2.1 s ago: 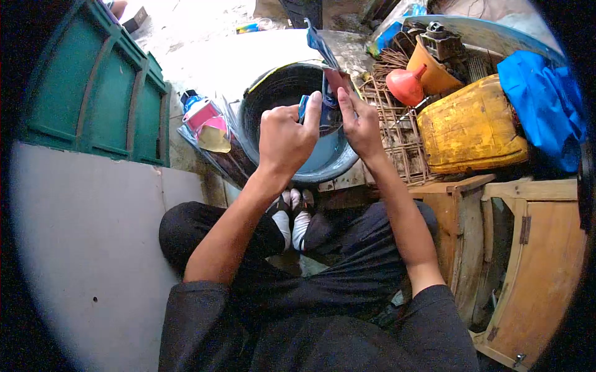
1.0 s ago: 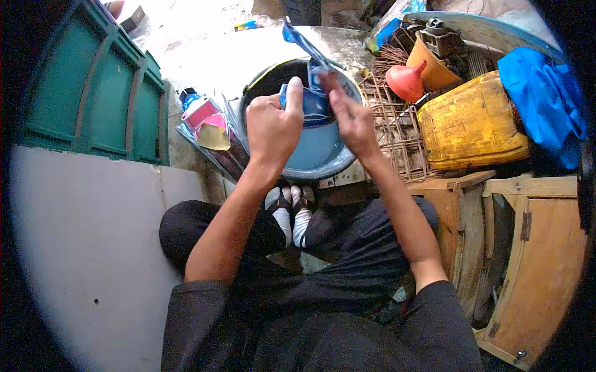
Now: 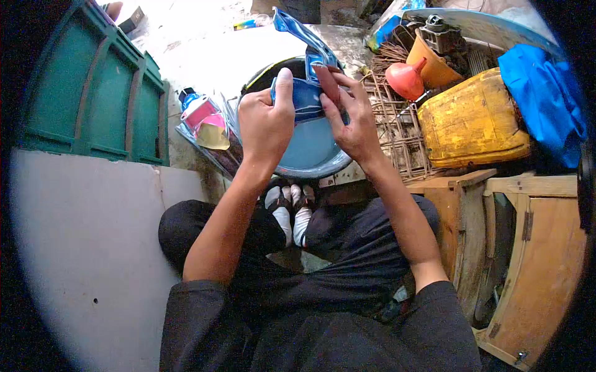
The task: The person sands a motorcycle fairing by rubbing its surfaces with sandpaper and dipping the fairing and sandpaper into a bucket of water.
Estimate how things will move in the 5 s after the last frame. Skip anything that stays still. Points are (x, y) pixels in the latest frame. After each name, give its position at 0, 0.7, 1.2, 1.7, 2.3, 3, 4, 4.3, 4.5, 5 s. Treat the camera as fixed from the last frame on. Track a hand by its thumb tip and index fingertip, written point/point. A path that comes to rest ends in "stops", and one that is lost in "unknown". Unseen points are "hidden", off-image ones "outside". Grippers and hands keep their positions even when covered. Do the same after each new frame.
blue motorcycle fairing: (314, 70) (327, 64) (338, 71) (342, 72) (339, 71) (338, 70) (323, 71) (324, 70) (326, 71) (329, 73)
left hand: (286, 73)/(291, 112) (301, 79)/(295, 113) (313, 86)/(301, 113) (322, 93)/(307, 117) (318, 86)/(302, 113) (313, 86)/(299, 111) (293, 70)/(283, 105) (296, 70)/(284, 105) (298, 73)/(284, 107) (304, 78)/(289, 106)
right hand: (324, 100)/(328, 80) (334, 95)/(326, 79) (338, 93)/(335, 88) (338, 94)/(334, 91) (339, 94)/(336, 91) (337, 93)/(334, 89) (340, 98)/(331, 80) (343, 101)/(326, 79) (341, 107)/(321, 82) (348, 104)/(328, 83)

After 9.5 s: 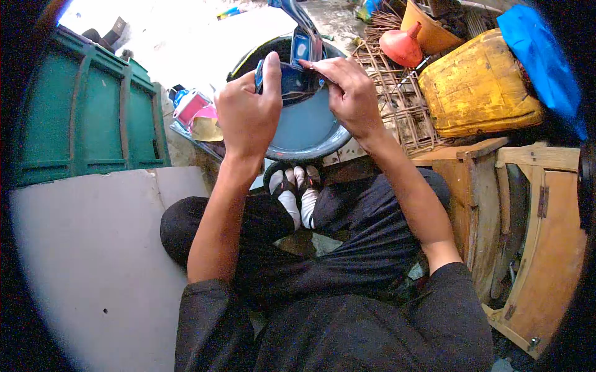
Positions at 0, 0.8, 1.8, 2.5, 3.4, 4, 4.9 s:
blue motorcycle fairing: (303, 52) (310, 52) (316, 60) (302, 49) (290, 58) (260, 52) (273, 61)
reddish-brown sandpaper: (310, 67) (307, 67) (337, 44) (302, 65) (290, 73) (306, 106) (333, 48)
left hand: (277, 58)/(266, 94) (282, 59)/(273, 91) (282, 55)/(274, 91) (265, 51)/(262, 95) (252, 49)/(264, 97) (234, 42)/(236, 76) (252, 54)/(253, 83)
right hand: (333, 80)/(305, 61) (328, 79)/(302, 61) (345, 59)/(334, 37) (323, 91)/(295, 62) (290, 101)/(284, 76) (303, 95)/(302, 100) (342, 32)/(335, 35)

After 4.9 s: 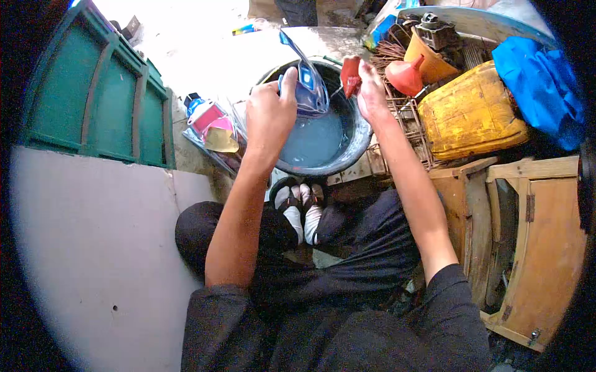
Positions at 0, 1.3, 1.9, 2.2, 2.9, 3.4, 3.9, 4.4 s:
blue motorcycle fairing: (308, 82) (322, 88) (334, 92) (332, 84) (333, 74) (336, 79) (337, 74) (337, 68)
reddish-brown sandpaper: (350, 75) (317, 104) (314, 105) (319, 93) (325, 87) (314, 100) (322, 90) (319, 96)
left hand: (293, 72)/(286, 99) (306, 93)/(316, 93) (292, 87)/(319, 89) (291, 84)/(311, 86) (288, 78)/(309, 85) (291, 83)/(311, 88) (290, 78)/(309, 79) (289, 74)/(310, 76)
right hand: (360, 62)/(353, 64) (314, 115)/(311, 99) (310, 125)/(305, 108) (319, 113)/(316, 90) (318, 119)/(322, 86) (318, 126)/(312, 98) (323, 116)/(315, 95) (319, 124)/(313, 103)

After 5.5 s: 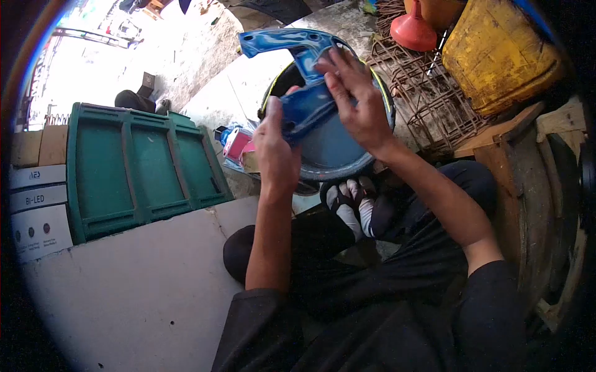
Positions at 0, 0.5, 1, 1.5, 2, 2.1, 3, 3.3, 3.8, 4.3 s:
blue motorcycle fairing: (309, 70) (334, 68) (317, 85) (296, 119) (298, 120) (301, 117) (317, 119) (314, 118) (311, 113) (309, 107)
reddish-brown sandpaper: (325, 62) (381, 61) (341, 58) (304, 83) (307, 80) (306, 75) (316, 62) (315, 60) (306, 67) (326, 51)
left hand: (272, 100)/(298, 90) (314, 106)/(324, 93) (272, 99)/(256, 89) (285, 107)/(283, 104) (291, 102)/(288, 110) (286, 99)/(289, 106) (282, 98)/(301, 98) (279, 100)/(297, 100) (285, 99)/(301, 105) (284, 103)/(290, 100)
right hand: (328, 83)/(318, 67) (356, 62)/(371, 48) (333, 70)/(332, 48) (317, 101)/(299, 82) (311, 89)/(302, 75) (312, 83)/(303, 70) (312, 85)/(306, 62) (312, 87)/(300, 69) (317, 82)/(304, 65) (324, 73)/(311, 59)

